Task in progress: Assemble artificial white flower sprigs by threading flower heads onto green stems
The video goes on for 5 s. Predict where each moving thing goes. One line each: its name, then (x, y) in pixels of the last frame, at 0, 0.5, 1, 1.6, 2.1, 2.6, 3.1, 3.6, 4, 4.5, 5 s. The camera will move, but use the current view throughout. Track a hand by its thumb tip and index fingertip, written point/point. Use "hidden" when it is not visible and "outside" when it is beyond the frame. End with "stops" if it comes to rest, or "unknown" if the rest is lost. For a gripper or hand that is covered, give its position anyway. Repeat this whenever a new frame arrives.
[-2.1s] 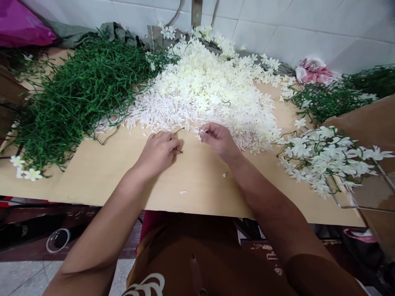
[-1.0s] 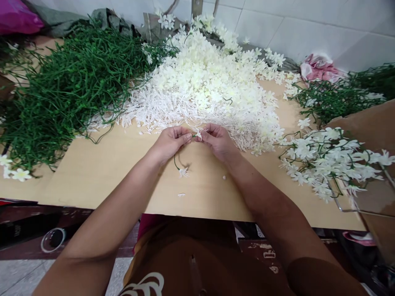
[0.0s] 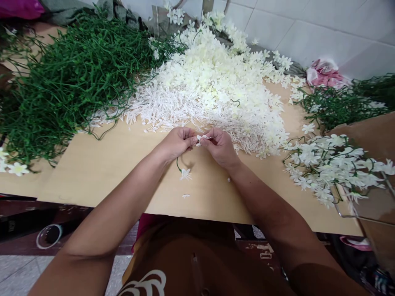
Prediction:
small white flower head: (199, 139) (202, 138) (205, 139) (202, 144) (202, 144) (205, 142) (205, 141) (206, 135) stops
left hand: (201, 141)/(196, 141) (204, 137)/(199, 146) (207, 137)/(199, 147) (206, 143)/(199, 152) (205, 144)/(201, 153) (202, 142)/(197, 149) (201, 142)/(196, 149) (204, 139)/(201, 140) stops
right hand: (196, 139)/(206, 140) (201, 136)/(205, 136) (203, 142)/(206, 139) (201, 145)/(206, 145) (200, 146)/(205, 145) (206, 142)/(204, 139) (204, 142)/(205, 140) (206, 139)/(210, 139) (197, 140)/(202, 139) (202, 135)/(207, 138) (202, 133)/(207, 136)

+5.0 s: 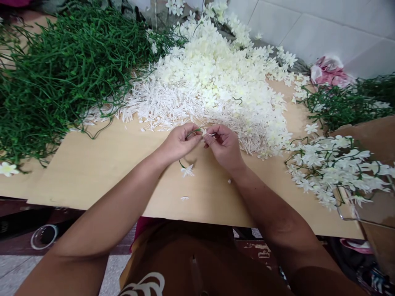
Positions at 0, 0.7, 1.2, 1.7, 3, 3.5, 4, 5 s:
green stem with white blossom: (180, 160) (181, 160) (182, 161) (185, 163) (185, 164) (223, 144) hidden hidden
left hand: (203, 137)/(199, 139) (202, 128)/(196, 142) (205, 132)/(196, 144) (201, 132)/(196, 144) (204, 132)/(194, 145) (203, 129)/(201, 140) (113, 107)/(110, 99) (191, 149)/(192, 153)
right hand: (202, 134)/(208, 136) (208, 133)/(211, 136) (205, 135)/(206, 139) (203, 136)/(203, 140) (202, 135)/(201, 137) (284, 151)/(284, 151) (328, 151)/(323, 149) (190, 157)/(196, 166)

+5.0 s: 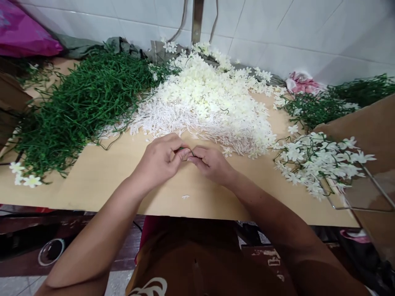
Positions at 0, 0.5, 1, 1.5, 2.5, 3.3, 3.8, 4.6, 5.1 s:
thin green stem: (187, 153) (185, 154) (177, 158) (179, 156) (173, 154) (174, 152) (173, 152) (175, 152) (174, 149)
small white flower head: hidden hidden hidden (197, 135) (189, 135) (191, 135) (191, 137) (193, 136) (187, 140)
thin white stamen pin: hidden hidden hidden hidden (201, 128) (197, 133) (196, 137) (199, 133) (193, 141)
left hand: (188, 150)/(189, 154) (201, 134)/(190, 139) (199, 138)/(198, 144) (199, 138)/(194, 137) (191, 139)/(185, 142) (192, 139)/(186, 142) (194, 141)/(189, 141) (195, 136)/(188, 140) (190, 136)/(182, 138)
right hand: (187, 158)/(194, 166) (201, 152)/(200, 155) (211, 122)/(209, 123) (198, 139)/(202, 133) (201, 129)/(201, 127) (195, 134)/(197, 136) (192, 139)/(194, 140) (193, 133)/(198, 135) (193, 141)/(192, 144)

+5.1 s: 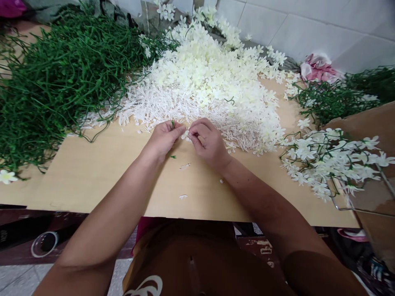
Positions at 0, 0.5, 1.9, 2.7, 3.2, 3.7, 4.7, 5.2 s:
thin green stem: (170, 143) (178, 141) (181, 140) (181, 139) (181, 139) (185, 143) stops
small white flower head: (186, 133) (189, 133) (190, 132) (191, 131) stops
thin white stamen pin: (193, 135) (195, 128) (195, 129) (199, 129) (198, 128) (197, 128) (198, 127) (199, 126)
left hand: (190, 129)/(180, 131) (195, 129)/(185, 131) (192, 136)/(188, 135) (192, 136)/(188, 133) (191, 134)/(187, 134) (190, 133)/(187, 137) (192, 133)/(187, 134) (194, 131)/(189, 128)
right hand: (192, 134)/(191, 139) (191, 130)/(196, 131) (193, 132)/(196, 137) (194, 130)/(198, 131) (195, 129)/(198, 132) (196, 131)/(199, 135) (190, 129)/(197, 129) (193, 127)/(197, 128)

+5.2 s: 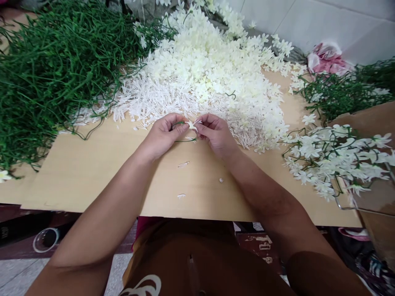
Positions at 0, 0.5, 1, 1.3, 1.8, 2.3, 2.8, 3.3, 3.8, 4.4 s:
thin green stem: (184, 137) (183, 139) (180, 140) (182, 141) (180, 141) (178, 139) (177, 140) (180, 138) (174, 164) (182, 146)
small white flower head: (192, 126) (191, 131) (191, 124) (189, 129) (188, 128) (187, 126) (187, 128) (185, 130) (181, 234) hidden
thin white stamen pin: (198, 123) (196, 125) (200, 120) (197, 124) (195, 124) (195, 123) (197, 127) (191, 128) (228, 111) (253, 113)
left hand: (193, 128)/(187, 125) (196, 127)/(185, 128) (194, 119)/(186, 128) (193, 128)/(186, 131) (187, 128)/(183, 132) (185, 128)/(180, 131) (186, 128)/(183, 131) (188, 131)/(188, 133) (194, 168)/(192, 167) (198, 138)/(195, 138)
right hand: (191, 124)/(196, 125) (189, 129)/(192, 128) (191, 122)/(198, 124) (190, 126)/(196, 127) (190, 127)/(195, 128) (192, 125)/(195, 126) (192, 128)/(193, 130) (190, 131)/(189, 132) (224, 113)/(229, 113) (244, 117)/(249, 115)

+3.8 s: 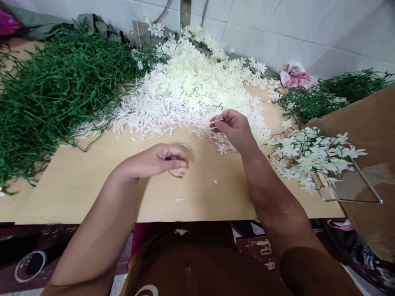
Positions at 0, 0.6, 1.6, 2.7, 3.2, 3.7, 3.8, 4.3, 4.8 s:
thin green stem: (172, 168) (178, 153) (178, 144) (180, 145) (179, 146) (178, 148) (178, 151) (180, 151) (181, 152)
thin white stamen pin: (217, 120) (238, 121) (198, 128) (193, 137) (196, 132) (193, 135) (194, 134) (195, 133) (194, 137)
left hand: (190, 170)/(188, 171) (192, 145)/(190, 145) (184, 134)/(181, 135) (186, 136)/(183, 137) (186, 135)/(185, 133) (186, 136)/(184, 136) (185, 134)/(184, 139) (190, 130)/(185, 145) (187, 134)/(182, 148)
right hand: (214, 122)/(218, 122) (231, 125)/(235, 123) (193, 132)/(197, 130) (192, 136)/(191, 138) (190, 133)/(194, 134) (181, 143)/(189, 136) (184, 137)/(191, 137) (188, 134)/(193, 136) (188, 137)/(190, 140)

